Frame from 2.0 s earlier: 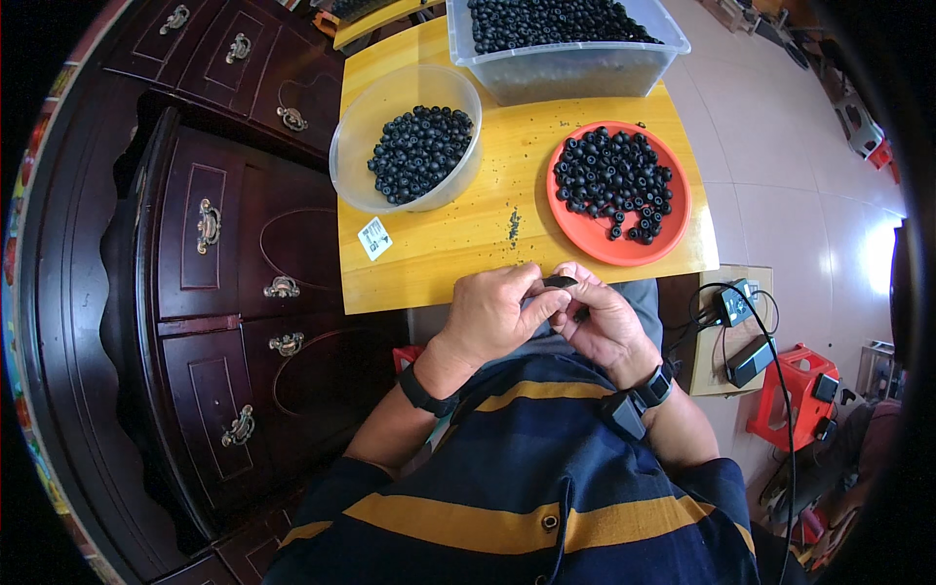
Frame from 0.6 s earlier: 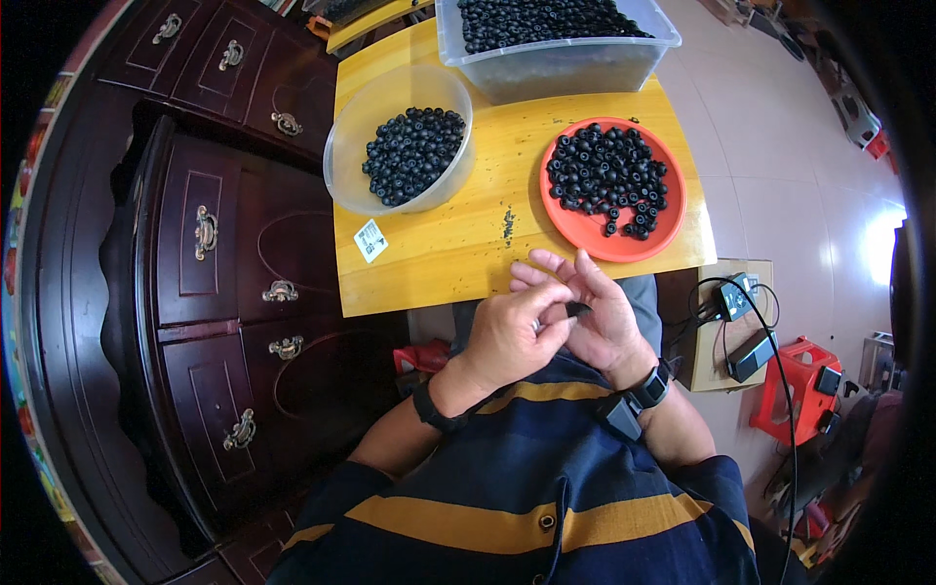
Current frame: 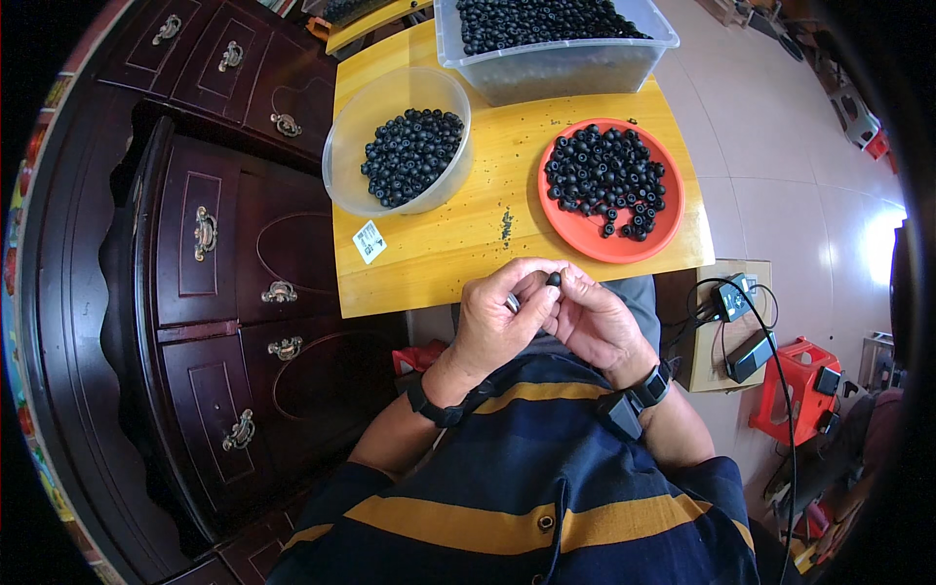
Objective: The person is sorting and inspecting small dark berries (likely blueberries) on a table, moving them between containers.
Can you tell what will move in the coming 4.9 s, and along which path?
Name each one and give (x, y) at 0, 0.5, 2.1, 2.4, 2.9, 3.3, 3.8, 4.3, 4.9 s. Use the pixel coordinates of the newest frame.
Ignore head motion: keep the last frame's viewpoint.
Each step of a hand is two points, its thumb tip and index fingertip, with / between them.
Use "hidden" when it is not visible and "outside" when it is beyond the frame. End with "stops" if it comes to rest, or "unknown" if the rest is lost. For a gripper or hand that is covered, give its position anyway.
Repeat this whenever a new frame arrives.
small white-handled knife: (513, 301) (512, 281) (535, 283) (461, 257) (501, 237) (531, 245) (534, 236) stops
left hand: (547, 289)/(555, 267) (550, 283)/(555, 273) (564, 300)/(537, 293) (498, 240)/(486, 224) (526, 237)/(519, 216) (549, 214)/(548, 212) (549, 202)/(547, 207) stops
right hand: (567, 268)/(548, 268) (569, 273)/(561, 277) (565, 273)/(561, 276) (554, 255)/(544, 261) (533, 183)/(543, 140) (555, 201)/(552, 172) (561, 219)/(558, 186) (559, 221)/(562, 203) (557, 215)/(572, 199)

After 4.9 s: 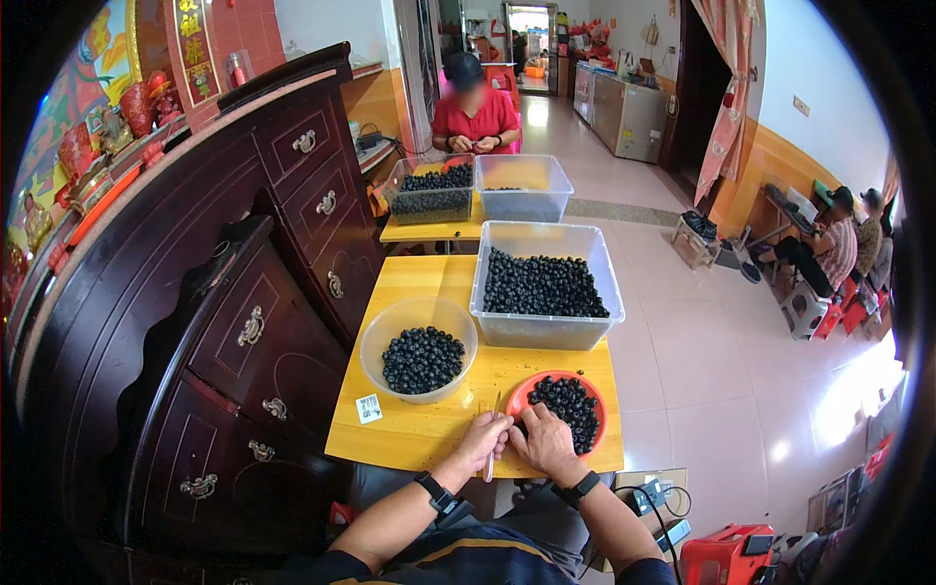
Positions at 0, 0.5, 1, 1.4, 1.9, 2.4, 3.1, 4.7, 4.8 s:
small white-handled knife: (491, 440) (492, 440) (492, 441) (492, 439) (473, 464) (452, 432) (442, 428) (432, 432) (432, 432)
handful of dark berries: hidden hidden hidden hidden hidden hidden (583, 422) (588, 441) (588, 440)
left hand: (511, 417)/(507, 424) (512, 417)/(508, 425) (514, 419)/(505, 426) (509, 420)/(507, 420) (484, 474)/(481, 455) (449, 445)/(453, 419) (451, 444)/(448, 422) (452, 582)/(458, 582) (457, 580)/(464, 580)
right hand: (511, 429)/(525, 420) (519, 418)/(530, 416) (530, 410)/(539, 410) (535, 412)/(548, 411) (527, 420)/(543, 413) (529, 417)/(545, 409) (587, 391)/(576, 404) (601, 410)/(591, 413) (602, 409)/(592, 413)

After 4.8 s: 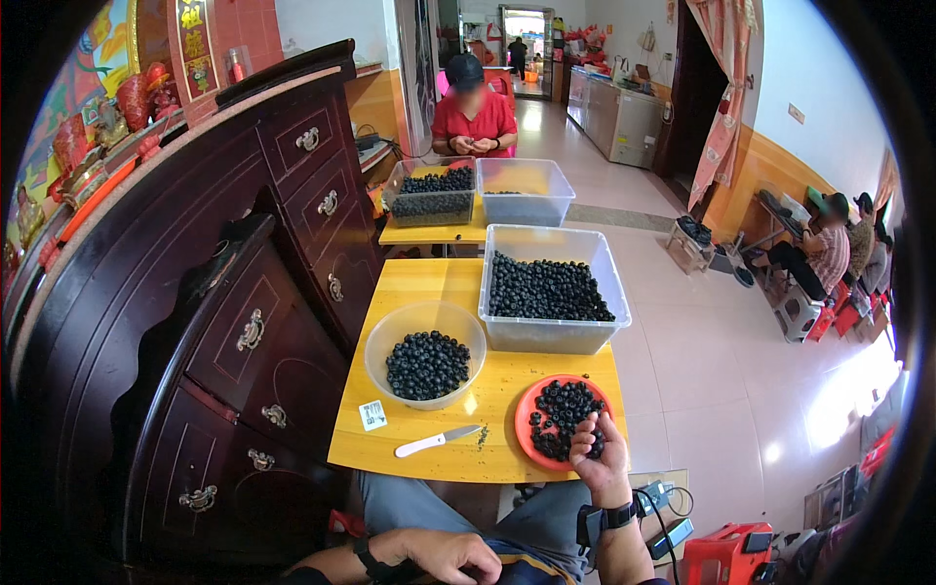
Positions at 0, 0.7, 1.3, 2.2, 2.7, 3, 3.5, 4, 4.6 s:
handful of dark berries: (595, 443) hidden hidden (527, 491) hidden hidden hidden hidden hidden
left hand: outside (580, 527)/(590, 483) (582, 505)/(575, 467) (554, 497)/(537, 485) (534, 533)/(515, 530) (543, 536)/(524, 533) (536, 542)/(520, 540) (525, 549)/(509, 546) (525, 545)/(513, 539)
right hand: (608, 412)/(599, 416) (529, 484)/(516, 478) (567, 438)/(523, 432) (551, 448)/(503, 448) (482, 522)/(472, 493) (434, 556)/(418, 529) (437, 552)/(437, 525) (440, 567)/(416, 528) (468, 542)/(455, 500)

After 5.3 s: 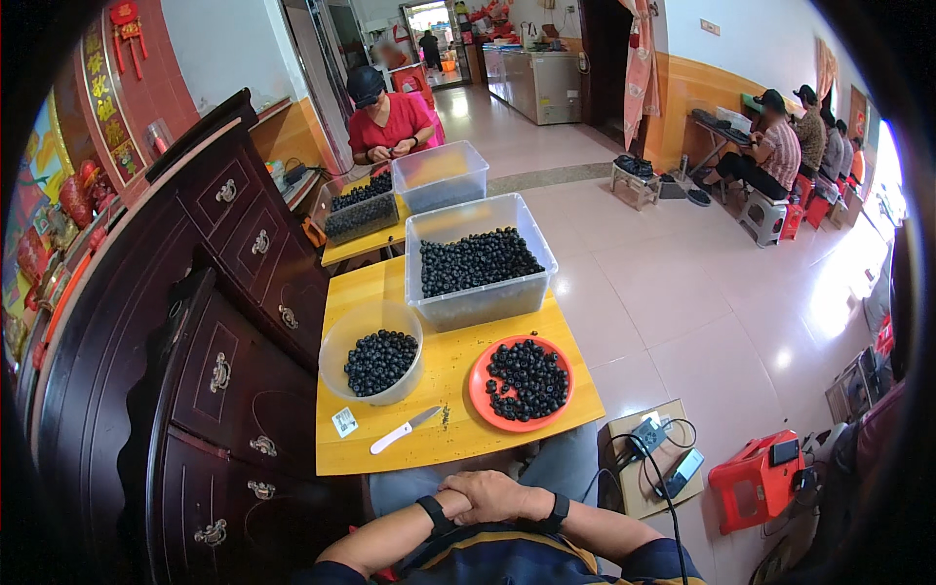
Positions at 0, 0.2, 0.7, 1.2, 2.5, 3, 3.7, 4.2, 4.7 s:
small white-handled knife: (405, 429) (405, 429) (405, 429) (405, 429) (405, 427) (393, 430) (445, 443) (465, 457) (483, 449)
handful of dark berries: hidden hidden (491, 473) hidden (518, 483) (506, 479) (526, 458) (515, 456) (529, 454)
left hand: (517, 518)/(512, 511) (511, 520)/(509, 512) (520, 475)/(501, 482) (541, 485)/(526, 481) (402, 437)/(392, 421) (391, 435)/(381, 436) (453, 449)/(450, 443) (484, 467)/(472, 461) (494, 456)/(490, 437)
right hand: (458, 518)/(443, 490) (460, 522)/(448, 486) (498, 445)/(472, 461) (507, 493)/(497, 477) (512, 467)/(498, 471) (497, 462)/(482, 477) (522, 436)/(510, 445) (502, 433)/(498, 440) (512, 440)/(504, 439)

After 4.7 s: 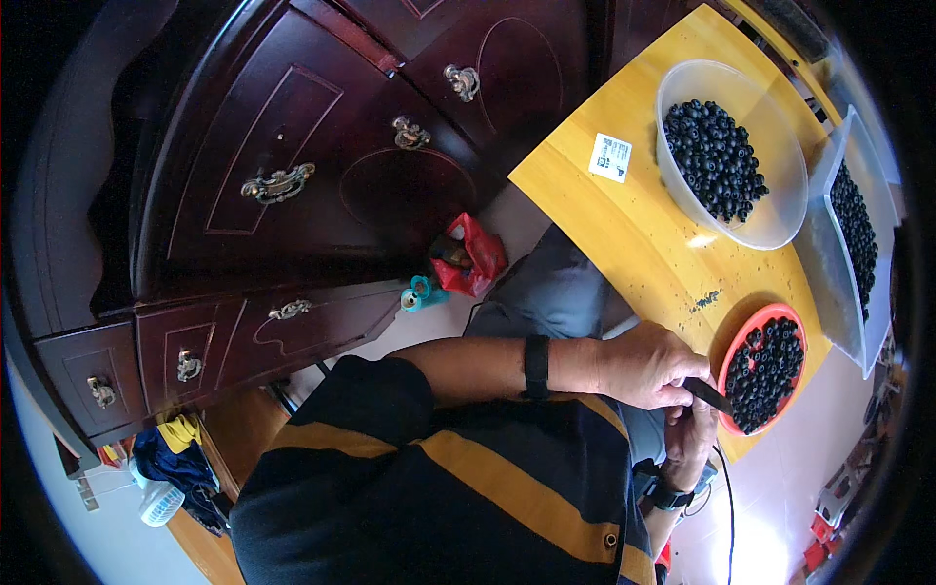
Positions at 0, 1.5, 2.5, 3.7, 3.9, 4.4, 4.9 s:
small white-handled knife: (690, 385) (694, 369) (698, 389) (714, 267) (688, 376) (676, 371) (677, 369)
handful of dark berries: (687, 414) (698, 420) (690, 426) (695, 394) (693, 397) (680, 398) (673, 401)
left hand: (684, 397)/(706, 383) (693, 393)/(701, 372) (695, 413)/(678, 383) (738, 286)/(756, 247) (683, 387)/(702, 373) (670, 383)/(688, 365) (677, 381)/(683, 365)
right hand: (699, 389)/(693, 368) (721, 398)/(715, 382) (706, 403)/(705, 391) (735, 381)/(713, 357) (737, 382)/(715, 349) (719, 377)/(698, 344) (695, 382)/(689, 369)

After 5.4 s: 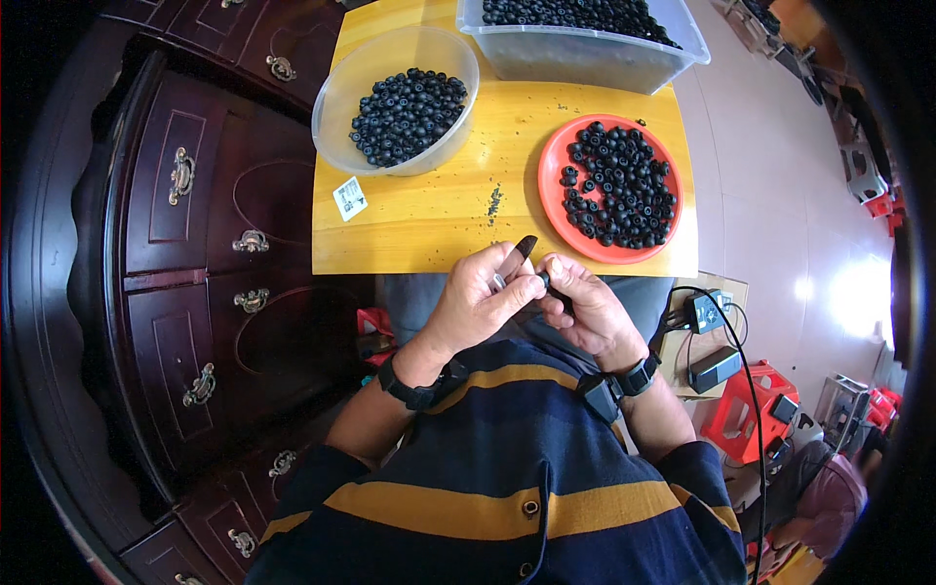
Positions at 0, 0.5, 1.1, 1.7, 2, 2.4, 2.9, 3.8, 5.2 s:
small white-handled knife: (505, 271) (527, 272) (538, 270) (534, 260) (534, 262) (536, 268) (537, 270) (538, 263) (508, 265)
single dark berry: (543, 279) (544, 279) (546, 274) (549, 269) (547, 271) hidden hidden hidden (535, 259)
left hand: (540, 282)/(528, 284) (547, 290)/(521, 280) (553, 279)/(523, 277) (560, 282)/(527, 270) (560, 279)/(527, 272) (558, 281)/(521, 275) (559, 284)/(522, 278) (556, 272)/(539, 258) (537, 268)/(533, 254)
right hand: (557, 261)/(545, 271) (557, 258)/(547, 265) (557, 252)/(552, 257) (562, 246)/(553, 255) (560, 252)/(552, 256) (559, 254)/(549, 257) (558, 253)/(550, 260) (558, 249)/(551, 259) (550, 251)/(540, 261)

